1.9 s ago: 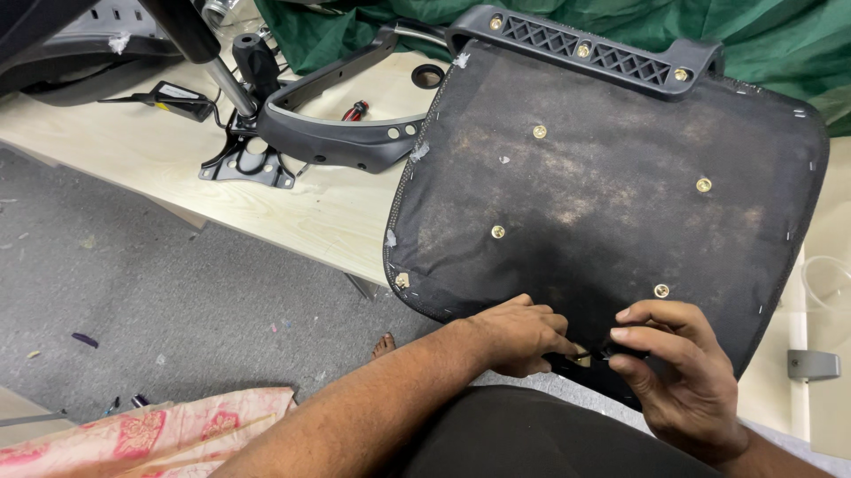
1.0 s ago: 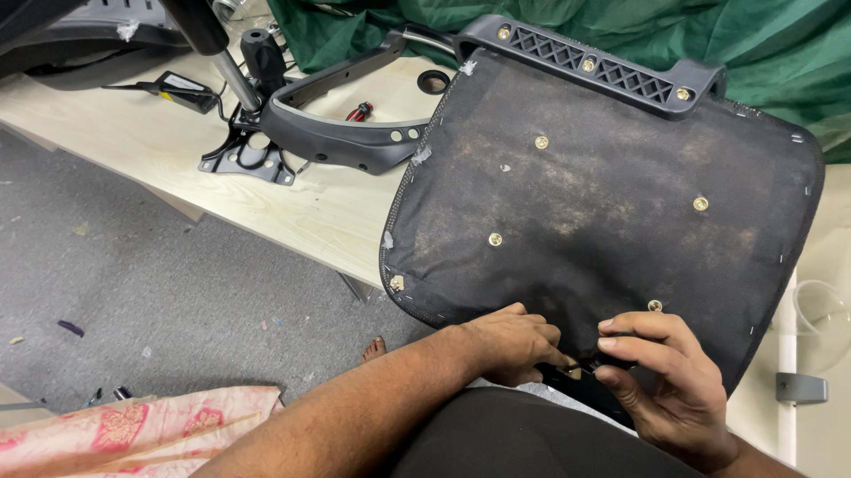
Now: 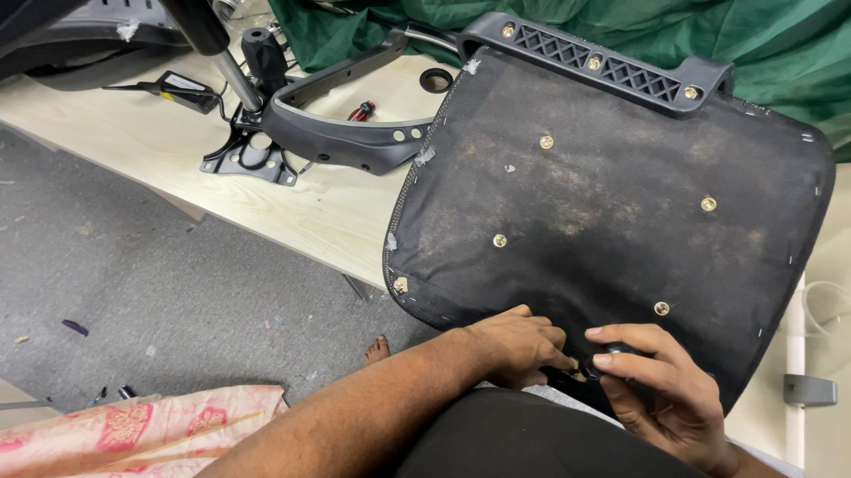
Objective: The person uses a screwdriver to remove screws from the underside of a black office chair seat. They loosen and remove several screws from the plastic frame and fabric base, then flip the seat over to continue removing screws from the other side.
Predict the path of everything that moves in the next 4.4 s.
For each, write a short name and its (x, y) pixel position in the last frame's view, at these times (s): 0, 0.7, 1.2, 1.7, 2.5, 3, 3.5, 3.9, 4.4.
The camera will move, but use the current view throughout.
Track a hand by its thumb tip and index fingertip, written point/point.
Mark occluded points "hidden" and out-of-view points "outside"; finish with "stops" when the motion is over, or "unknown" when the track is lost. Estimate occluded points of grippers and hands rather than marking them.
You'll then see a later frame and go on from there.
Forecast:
black-handled screwdriver: (606, 358) (596, 358) (611, 370) (609, 372) (579, 357) (565, 365) (599, 370) (591, 389) (591, 389)
left hand: (544, 389)/(572, 372) (539, 390)/(572, 374) (538, 385)/(573, 372) (542, 379)/(557, 370) (538, 370)/(544, 357) (541, 377)/(545, 361) (549, 382)/(547, 363) (550, 381)/(545, 366) (554, 377)/(562, 350)
right hand: (604, 382)/(603, 361) (593, 387)/(596, 358) (616, 387)/(618, 349) (619, 385)/(628, 353) (583, 372)/(619, 346) (553, 364)/(575, 338) (589, 389)/(601, 356) (578, 407)/(591, 370) (563, 395)/(599, 352)

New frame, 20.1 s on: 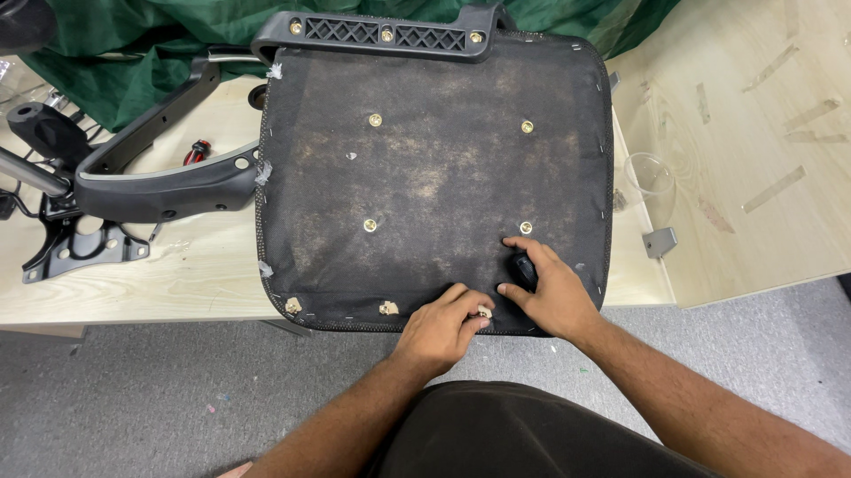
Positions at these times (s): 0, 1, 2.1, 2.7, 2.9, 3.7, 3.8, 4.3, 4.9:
black-handled screwdriver: (523, 270) (522, 270) (521, 270) (515, 279) (514, 281) (512, 447) (503, 451) (484, 365) (503, 256)
left hand: (487, 320)/(484, 313) (489, 318)/(488, 317) (488, 325)/(487, 317) (490, 316)/(486, 310) (488, 318)/(486, 309) (448, 368)/(456, 341) (443, 371)/(451, 344) (475, 374)/(479, 332) (527, 264)/(508, 273)
right hand: (501, 290)/(508, 241) (502, 292)/(509, 241) (500, 291)/(507, 241) (498, 303)/(502, 251) (498, 307)/(502, 254) (494, 459)/(503, 420) (488, 462)/(497, 426) (483, 352)/(496, 331) (619, 218)/(645, 198)

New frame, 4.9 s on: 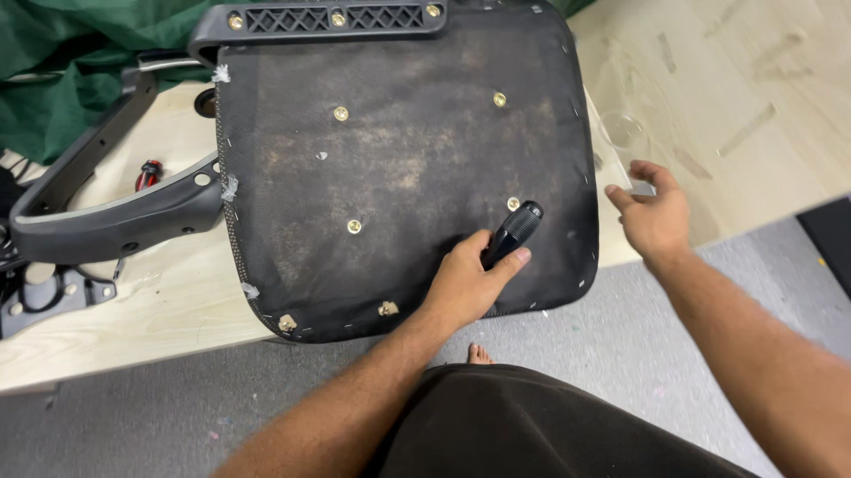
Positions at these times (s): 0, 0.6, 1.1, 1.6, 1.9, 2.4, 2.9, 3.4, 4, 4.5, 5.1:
black-handled screwdriver: (500, 247) (505, 211) (485, 178) (473, 163) (456, 157) (453, 167) (454, 171) (446, 181) (441, 191) (472, 203) (513, 207)
clear plastic cup of screws: (620, 141) (652, 118) (540, 148) (534, 161) (524, 156) (515, 160) (512, 172) (505, 181) (489, 162) (510, 163) (602, 151)
small silver metal fastener: hidden hidden hidden hidden hidden hidden (517, 176) (502, 180) (519, 165) (612, 132) hidden
left hand: (526, 253)/(507, 263) (542, 205)/(525, 216) (487, 124)/(510, 145) (480, 121)/(492, 133) (474, 115)/(485, 120) (463, 124)/(477, 133) (468, 132)/(476, 140) (458, 142)/(465, 159) (437, 146)/(454, 158) (461, 153)/(494, 166) (513, 155)/(531, 181)
right hand: (609, 190)/(632, 166) (644, 149)/(645, 145) (549, 191)/(543, 168) (529, 181)/(514, 131) (516, 180)/(497, 130) (508, 182)/(493, 148) (499, 184)/(499, 150) (519, 197)/(521, 191) (544, 160)/(535, 154) (613, 138)/(612, 115) (641, 142)/(632, 153)

